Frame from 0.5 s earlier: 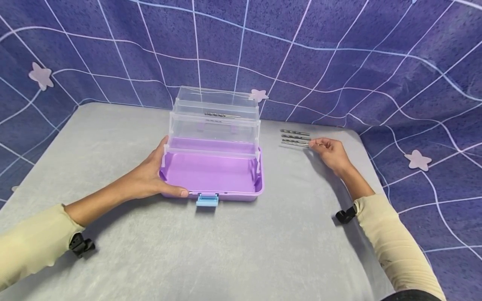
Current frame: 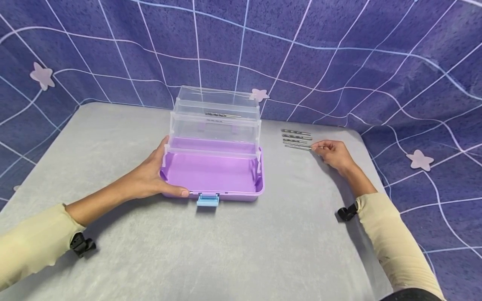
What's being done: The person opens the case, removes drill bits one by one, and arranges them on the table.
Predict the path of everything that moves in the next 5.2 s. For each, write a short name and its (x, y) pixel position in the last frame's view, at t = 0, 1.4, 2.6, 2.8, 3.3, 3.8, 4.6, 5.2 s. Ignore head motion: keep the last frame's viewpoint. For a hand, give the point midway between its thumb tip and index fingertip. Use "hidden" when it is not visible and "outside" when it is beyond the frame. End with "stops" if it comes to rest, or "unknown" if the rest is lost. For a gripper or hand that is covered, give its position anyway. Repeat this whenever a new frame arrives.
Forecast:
right hand: (307, 148) (305, 145) (275, 124) (271, 122) (258, 111) (242, 110) (234, 116) (242, 112)

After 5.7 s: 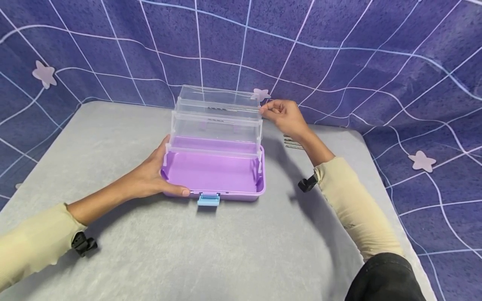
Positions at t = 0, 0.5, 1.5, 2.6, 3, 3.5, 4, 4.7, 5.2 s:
thin silver drill bit: (246, 109) (260, 110) (290, 122) (299, 152) stops
right hand: (255, 112) (271, 114) (300, 126) (309, 152) (309, 153) (307, 153) (307, 152) (300, 142) (285, 132)

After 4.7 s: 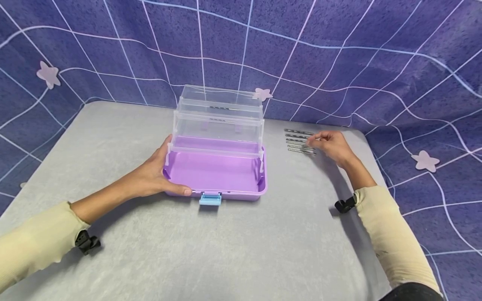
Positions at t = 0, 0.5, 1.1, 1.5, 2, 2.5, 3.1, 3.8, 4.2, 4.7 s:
dark fluted drill bit: (222, 108) (222, 108) (222, 108) (222, 108) (222, 108) (222, 108) (223, 112) (229, 106) (232, 103) (243, 106)
right hand: (302, 141) (287, 132) (269, 116) (259, 109) (245, 107) (233, 110) (231, 112) (237, 107) (240, 105) (251, 109)

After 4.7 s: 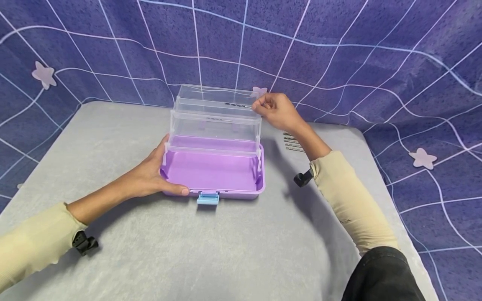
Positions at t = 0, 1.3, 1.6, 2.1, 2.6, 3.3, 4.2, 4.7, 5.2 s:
dark fluted drill bit: (240, 105) (271, 114) (280, 118) (292, 130) (295, 151) (300, 154) stops
right hand: (248, 107) (279, 117) (288, 121) (300, 134) (303, 149) (306, 155) (304, 148) (288, 129) (261, 116)

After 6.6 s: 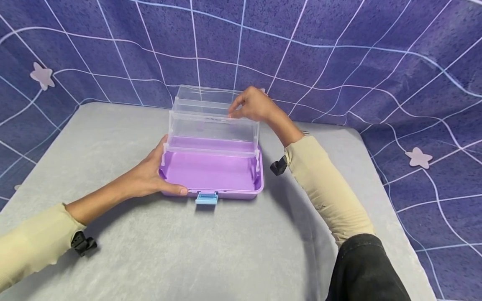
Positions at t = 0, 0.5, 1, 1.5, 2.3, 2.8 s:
short dark drill bit: (215, 120) (218, 114) (221, 109) (237, 107) (287, 131) (294, 158)
right hand: (224, 114) (225, 116) (228, 112) (245, 111) (292, 136) (302, 158)

